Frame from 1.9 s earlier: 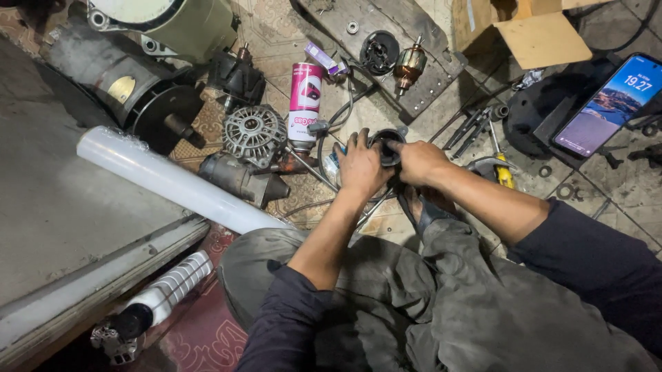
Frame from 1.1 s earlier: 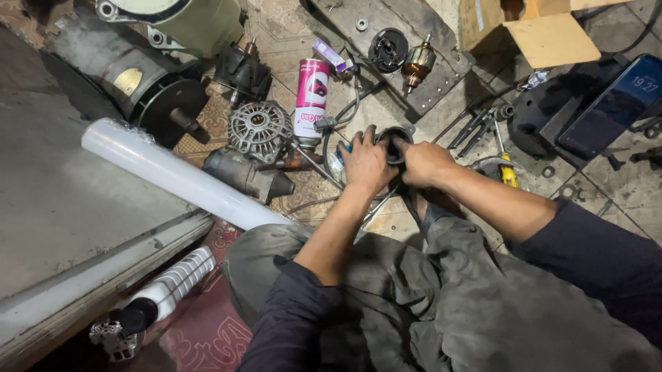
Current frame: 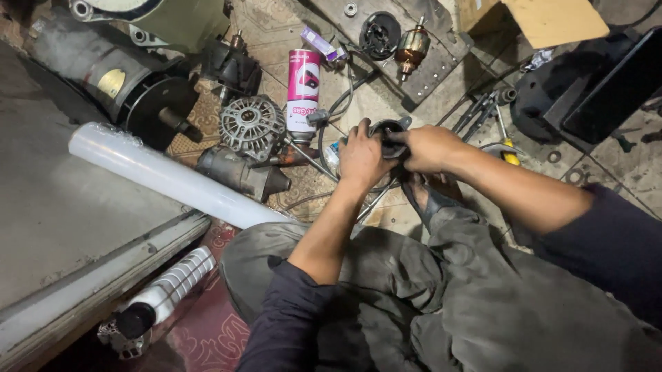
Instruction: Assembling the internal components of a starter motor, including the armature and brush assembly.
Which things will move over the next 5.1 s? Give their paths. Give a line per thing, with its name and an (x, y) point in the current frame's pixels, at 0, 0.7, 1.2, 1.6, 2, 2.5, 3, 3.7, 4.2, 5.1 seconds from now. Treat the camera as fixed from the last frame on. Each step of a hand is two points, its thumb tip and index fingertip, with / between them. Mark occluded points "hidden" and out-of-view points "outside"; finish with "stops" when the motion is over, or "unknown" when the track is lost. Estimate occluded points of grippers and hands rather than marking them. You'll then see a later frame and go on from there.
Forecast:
left hand: (396, 163)/(381, 138) (392, 161)/(384, 140) (384, 160)/(384, 140) (385, 159)/(385, 141) (381, 159)/(383, 145) (385, 161)/(382, 141) (393, 164)/(383, 143) (394, 163)/(385, 131) stops
right hand: (408, 167)/(397, 146) (398, 182)/(395, 145) (397, 181)/(392, 142) (401, 168)/(398, 145) (404, 172)/(407, 161) (406, 169)/(399, 149) (406, 173)/(405, 164) (398, 139)/(392, 115) (395, 139)/(376, 113) (397, 132)/(395, 124)

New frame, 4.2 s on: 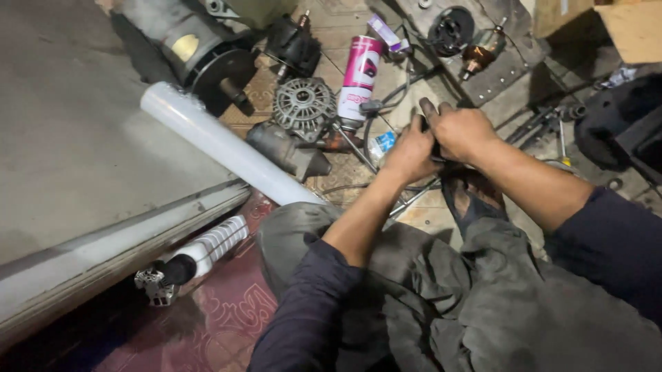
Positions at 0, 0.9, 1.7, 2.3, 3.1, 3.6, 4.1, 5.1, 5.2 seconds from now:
left hand: (445, 168)/(438, 129) (442, 165)/(432, 140) (433, 146)/(431, 148) (428, 149)/(427, 153) (426, 152)/(422, 152) (427, 149)/(425, 147) (433, 149)/(421, 153) (435, 151)/(420, 152) (438, 153)/(420, 151)
right hand: (444, 139)/(430, 110) (447, 133)/(446, 124) (449, 138)/(451, 131) (438, 146)/(444, 125) (450, 165)/(455, 153) (454, 166)/(455, 158) (440, 163)/(445, 162) (444, 167)/(447, 164) (444, 168)/(447, 165)

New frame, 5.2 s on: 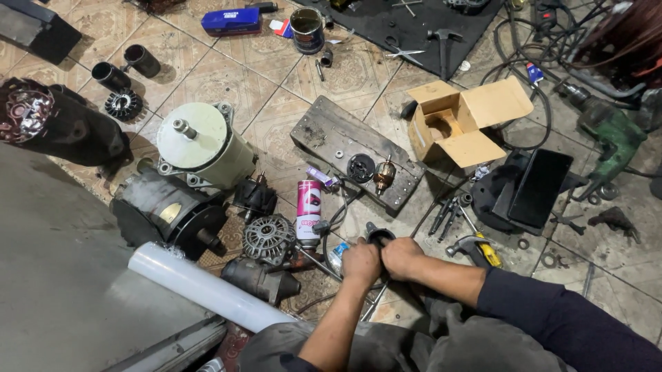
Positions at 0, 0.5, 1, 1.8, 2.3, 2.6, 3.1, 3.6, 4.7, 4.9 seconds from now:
right hand: (390, 265)/(392, 262) (388, 261)/(391, 259) (393, 263)/(395, 258) (394, 265)/(396, 260) (394, 265)/(396, 259) (392, 266)/(394, 260) (394, 266)/(395, 259) (394, 259)/(394, 251) (391, 263)/(375, 232) (390, 262)/(374, 230)

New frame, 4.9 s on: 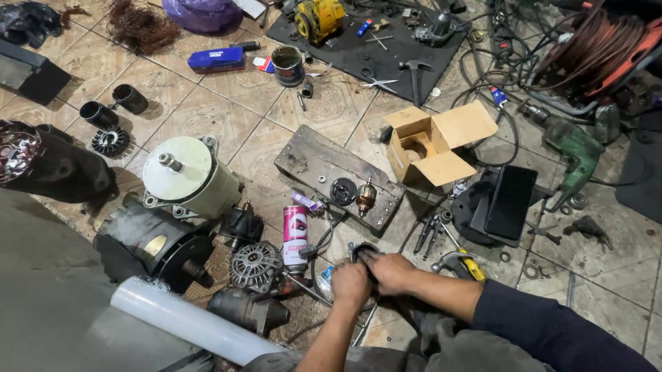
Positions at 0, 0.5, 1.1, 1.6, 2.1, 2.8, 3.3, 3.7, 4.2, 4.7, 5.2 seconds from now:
right hand: (377, 284)/(360, 252) (377, 280)/(360, 253) (379, 281)/(362, 253) (376, 278)/(376, 273) (377, 277)/(370, 262) (376, 279)/(377, 278) (376, 277)/(379, 277) (379, 279)/(379, 279) (379, 283)/(378, 276) (376, 278)/(373, 270) (376, 277)/(372, 267)

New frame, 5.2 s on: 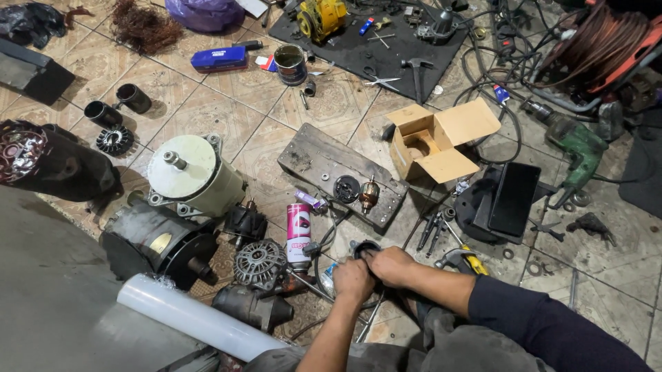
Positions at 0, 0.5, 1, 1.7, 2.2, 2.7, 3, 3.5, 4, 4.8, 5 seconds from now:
left hand: (363, 275)/(359, 273) (364, 268)/(364, 271) (365, 266)/(362, 268) (364, 270)/(362, 266) (365, 270)/(362, 264) (370, 267)/(366, 263) (369, 270)/(367, 258) (369, 274)/(367, 273) (370, 277)/(369, 257) (364, 268)/(364, 273) (365, 267)/(368, 275)
right hand: (380, 274)/(376, 264) (379, 271)/(375, 259) (377, 269)/(371, 255) (378, 270)/(370, 255) (375, 270)/(365, 253) (382, 274)/(368, 251) (383, 277)/(369, 252) (383, 276)/(367, 247) (384, 279)/(367, 251) (385, 267)/(375, 253) (384, 269)/(377, 259)

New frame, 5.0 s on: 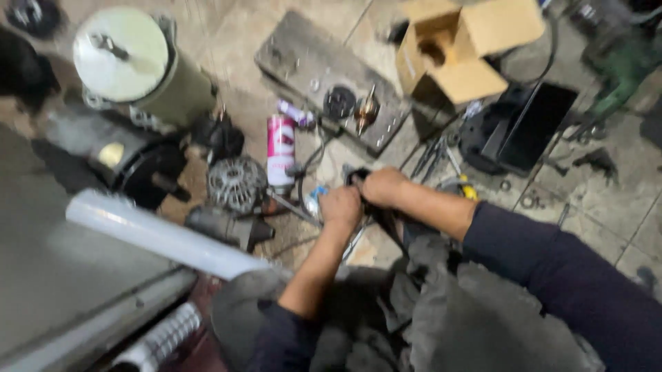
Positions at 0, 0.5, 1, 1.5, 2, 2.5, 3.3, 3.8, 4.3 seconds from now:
left hand: (351, 192)/(354, 201) (347, 207)/(330, 194) (365, 205)/(350, 172) (369, 214)/(352, 182) (369, 210)/(353, 181) (369, 213)/(353, 185) (370, 211)/(352, 181) (371, 203)/(348, 176) (372, 211)/(351, 183)
right hand: (372, 195)/(365, 184) (375, 201)/(357, 183) (368, 185)/(382, 177) (367, 180)/(370, 178) (368, 177)/(368, 174) (365, 180)/(366, 179) (363, 180)/(363, 177) (358, 181)/(363, 173) (363, 197)/(362, 169)

